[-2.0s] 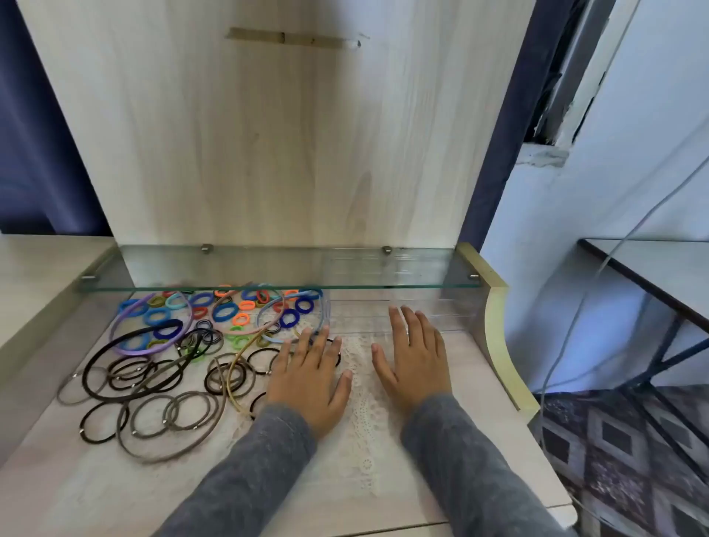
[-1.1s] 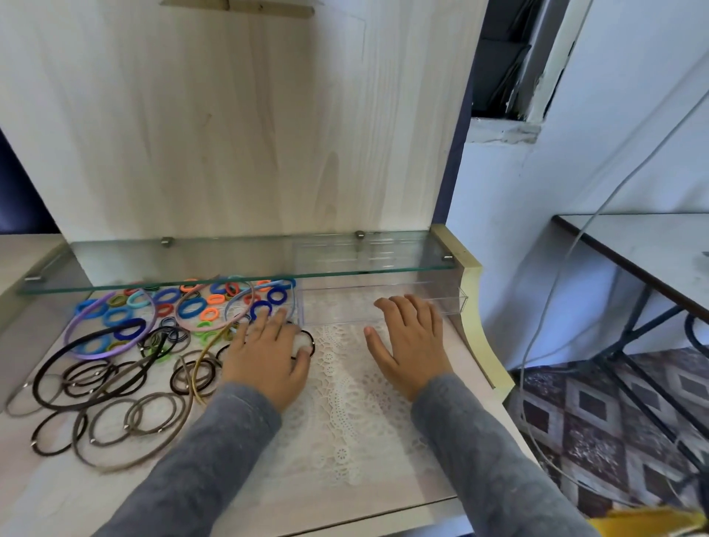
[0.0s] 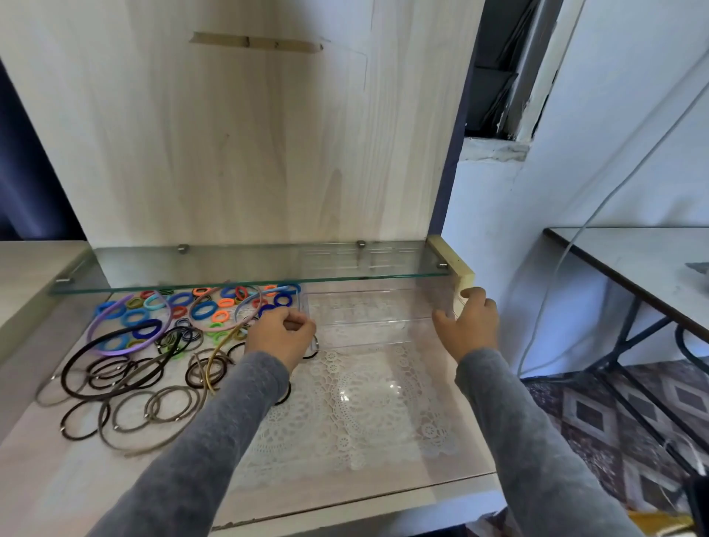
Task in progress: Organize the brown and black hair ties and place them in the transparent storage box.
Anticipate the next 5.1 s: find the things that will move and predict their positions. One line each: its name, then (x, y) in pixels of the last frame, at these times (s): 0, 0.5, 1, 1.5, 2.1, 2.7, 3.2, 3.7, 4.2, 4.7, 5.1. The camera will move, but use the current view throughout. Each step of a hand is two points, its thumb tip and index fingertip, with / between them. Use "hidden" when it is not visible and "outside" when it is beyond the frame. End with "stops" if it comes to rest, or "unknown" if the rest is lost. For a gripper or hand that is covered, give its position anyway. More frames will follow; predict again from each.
transparent storage box tray: (381, 314) (386, 346) (385, 360) (385, 357) (393, 352) stops
taupe brown headband: (150, 406) (150, 406) (150, 406) (150, 406) (150, 406) (150, 406) (147, 413) (154, 377) (162, 329) (179, 327) (184, 327)
golden yellow headband: (229, 357) (229, 357) (229, 357) (229, 357) (229, 357) (229, 357) (236, 367) (233, 340) (224, 313) (196, 317) (193, 319)
left hand: (310, 320)/(311, 321) (313, 354)/(312, 355) (315, 368)/(313, 370) (315, 360)/(312, 362) (269, 354)/(273, 344) (153, 429)/(155, 418) (140, 465)/(139, 453) (148, 392)/(153, 393) (164, 299)/(175, 302) (183, 299)/(193, 290) (186, 298)/(200, 290)
right hand: (441, 310)/(463, 292) (455, 343)/(476, 323) (449, 361)/(470, 343) (450, 354)/(467, 339) (342, 336)/(356, 307) (228, 403)/(231, 388) (236, 408)/(237, 400) (240, 343)/(239, 349) (227, 281)/(226, 288) (189, 296)/(177, 294) (185, 298)/(188, 290)

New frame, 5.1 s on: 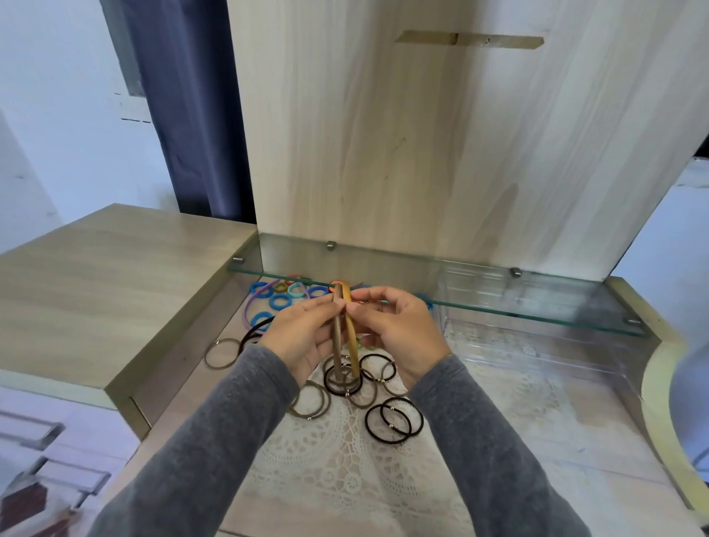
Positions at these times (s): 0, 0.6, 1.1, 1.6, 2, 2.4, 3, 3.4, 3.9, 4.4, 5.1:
taupe brown headband: (337, 331) (298, 322) (218, 322) (203, 318) (226, 312) (279, 321) (291, 323) (300, 327) (326, 332) (385, 333) (528, 366)
golden yellow headband: (351, 328) (311, 320) (233, 317) (220, 314) (242, 307) (293, 316) (303, 317) (308, 321) (332, 326) (395, 333) (522, 364)
black headband: (264, 340) (264, 340) (270, 346) (269, 339) (283, 304) (290, 308) (308, 317) (311, 324) (339, 327) (418, 337) (560, 369)
left hand: (345, 304)/(357, 297) (310, 290)/(319, 279) (229, 286)/(241, 276) (215, 283)/(225, 270) (239, 281)/(248, 265) (290, 291)/(300, 279) (301, 294)/(312, 282) (312, 302)/(324, 287) (322, 288)/(336, 289) (394, 323)/(395, 308) (477, 319)/(487, 335)
right hand: (347, 305)/(350, 297) (354, 312)/(345, 308) (270, 384)/(274, 363) (267, 365)/(264, 355) (294, 297)/(291, 292) (291, 289)/(290, 284) (303, 306)/(308, 282) (308, 315)/(319, 291) (320, 318)/(345, 297) (404, 290)/(431, 273) (577, 367)/(592, 356)

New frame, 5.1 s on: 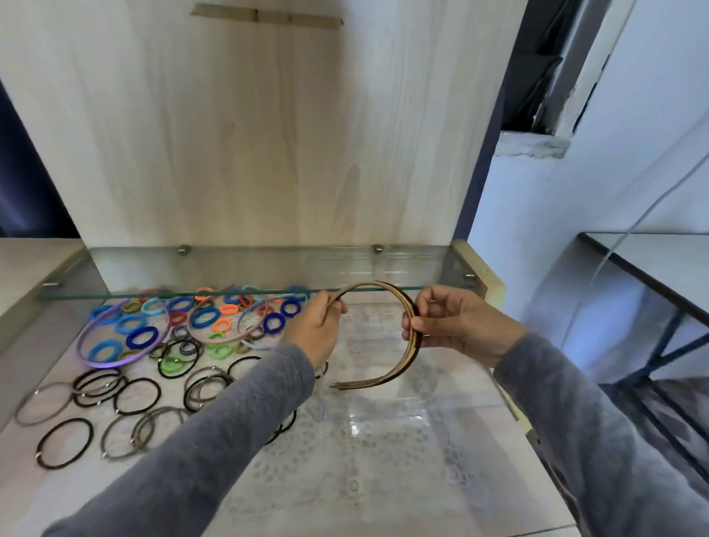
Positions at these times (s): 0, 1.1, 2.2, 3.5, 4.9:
taupe brown headband: (373, 335) (396, 365) (398, 375) stops
golden yellow headband: (376, 334) (396, 364) (399, 374) stops
black headband: (378, 334) (397, 365) (399, 373) stops
left hand: (335, 300)/(346, 313) (366, 330)/(376, 332) (368, 353)/(376, 342) (380, 399)/(387, 391) (380, 400)/(394, 381)
right hand: (412, 326)/(424, 314) (433, 364)/(433, 348) (430, 354)/(417, 349) (431, 364)/(422, 347) (422, 393)/(425, 348)

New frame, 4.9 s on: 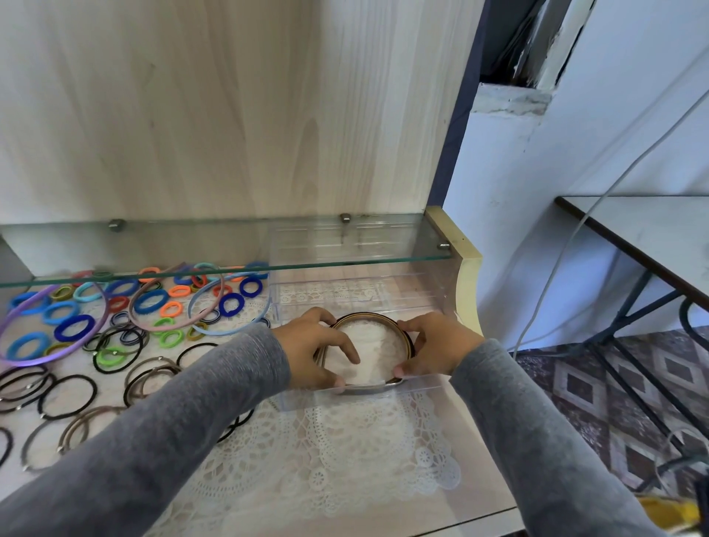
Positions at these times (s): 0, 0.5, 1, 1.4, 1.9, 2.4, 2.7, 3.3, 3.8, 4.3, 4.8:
taupe brown headband: (366, 354) (366, 354) (359, 351) (377, 349) (414, 346) stops
golden yellow headband: (367, 353) (367, 353) (359, 350) (377, 348) (414, 344) stops
black headband: (367, 352) (367, 352) (357, 350) (376, 347) (413, 343) stops
brown hair tie: (53, 444) (53, 444) (53, 444) (53, 444) (53, 444) (53, 444) (53, 444) hidden hidden hidden (65, 423)
black hair tie: hidden hidden hidden hidden hidden hidden (199, 407) (199, 407) (199, 407) (199, 407) (186, 387)
left hand: (346, 384)/(362, 362) (351, 365)/(352, 316) (306, 336)/(325, 303) (313, 337)/(320, 304) (312, 339)/(319, 307) (266, 338)/(285, 318) (178, 372)/(198, 346) (72, 454)/(85, 431) (61, 426)/(96, 383) (67, 424)/(94, 395) (85, 414)/(96, 399)
right hand: (393, 372)/(397, 324) (405, 349)/(393, 321) (382, 331)/(370, 318) (405, 328)/(396, 315) (444, 334)/(434, 328) (354, 325)/(348, 304) (233, 360)/(219, 341) (176, 414)/(183, 396) (204, 379)/(205, 363) (230, 371)/(226, 366) (212, 357)/(204, 356)

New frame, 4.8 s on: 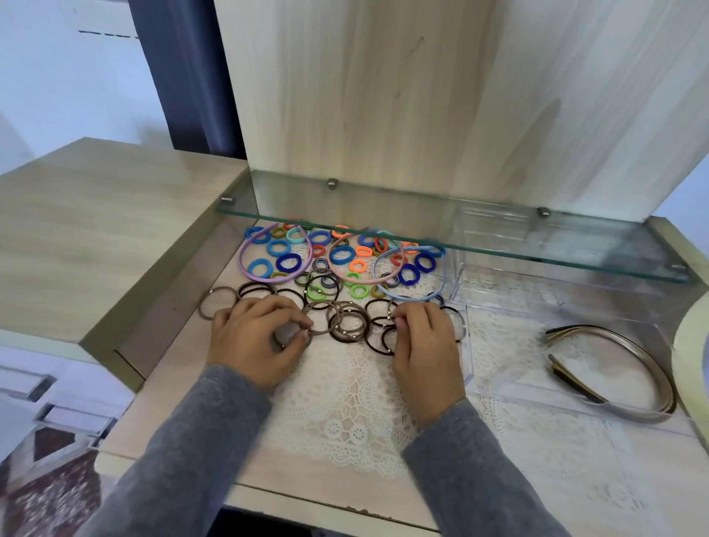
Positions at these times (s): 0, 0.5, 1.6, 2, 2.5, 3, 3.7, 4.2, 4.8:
brown hair tie: (288, 335) (288, 336) (333, 360) stops
brown hair tie: (299, 344) (299, 344) (299, 344) (299, 344) (299, 344) (299, 344) (292, 344) (325, 358) (330, 359)
black hair tie: (384, 338) (386, 342) (335, 365) stops
black hair tie: (400, 340) (400, 340) (400, 340) (400, 340) (401, 340) (340, 353) (334, 362) stops
left hand: (306, 334)/(308, 324) (296, 317)/(301, 312) (335, 377)/(333, 371) (339, 388)/(336, 375) (255, 339)/(272, 320) (272, 354)/(275, 348) (299, 353)/(299, 351) (316, 370)/(317, 367) (300, 346)/(307, 326)
right hand: (404, 319)/(397, 316) (381, 332)/(370, 329) (382, 357)/(388, 347) (387, 354)/(393, 349) (399, 358)/(399, 353) (355, 362)/(350, 358) (385, 340)/(377, 328) (398, 330)/(401, 327) (371, 328)/(366, 324)

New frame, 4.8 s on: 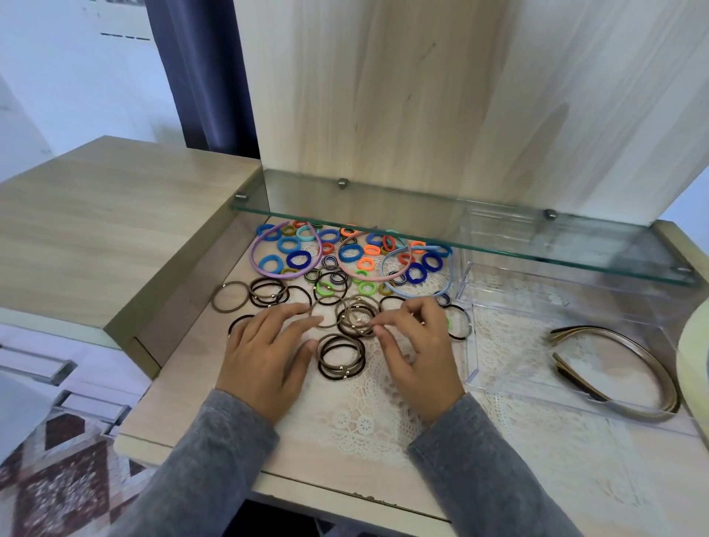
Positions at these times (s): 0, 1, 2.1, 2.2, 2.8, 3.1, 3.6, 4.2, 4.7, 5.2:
brown hair tie: (340, 358) (340, 358) (379, 293) (376, 297) (374, 307) (378, 307) (369, 312) (371, 311) (374, 310) (367, 303)
brown hair tie: (340, 352) (340, 352) (384, 293) (383, 296) (378, 305) (381, 305) (373, 310) (375, 308) (379, 308) (371, 300)
black hair tie: (341, 362) (341, 362) (371, 293) (368, 298) (366, 309) (374, 309) (363, 313) (363, 310) (365, 311) (359, 306)
black hair tie: (342, 355) (342, 355) (377, 292) (374, 297) (370, 308) (377, 308) (367, 312) (367, 310) (370, 311) (363, 305)
left hand: (310, 339)/(317, 320) (295, 338)/(298, 308) (354, 284)/(372, 286) (359, 286)/(379, 288) (365, 292)/(391, 287) (372, 296)/(399, 291) (368, 295)/(393, 291) (340, 281)/(394, 286) (372, 309)/(386, 289) (364, 301)/(377, 282)
right hand: (380, 322)/(375, 319) (349, 381)/(350, 363) (375, 313)/(379, 310) (373, 317)/(379, 315) (371, 324)/(373, 320) (374, 322)/(375, 324) (378, 319)/(373, 316) (385, 320)/(377, 308) (380, 331)/(380, 318) (383, 327)/(391, 315)

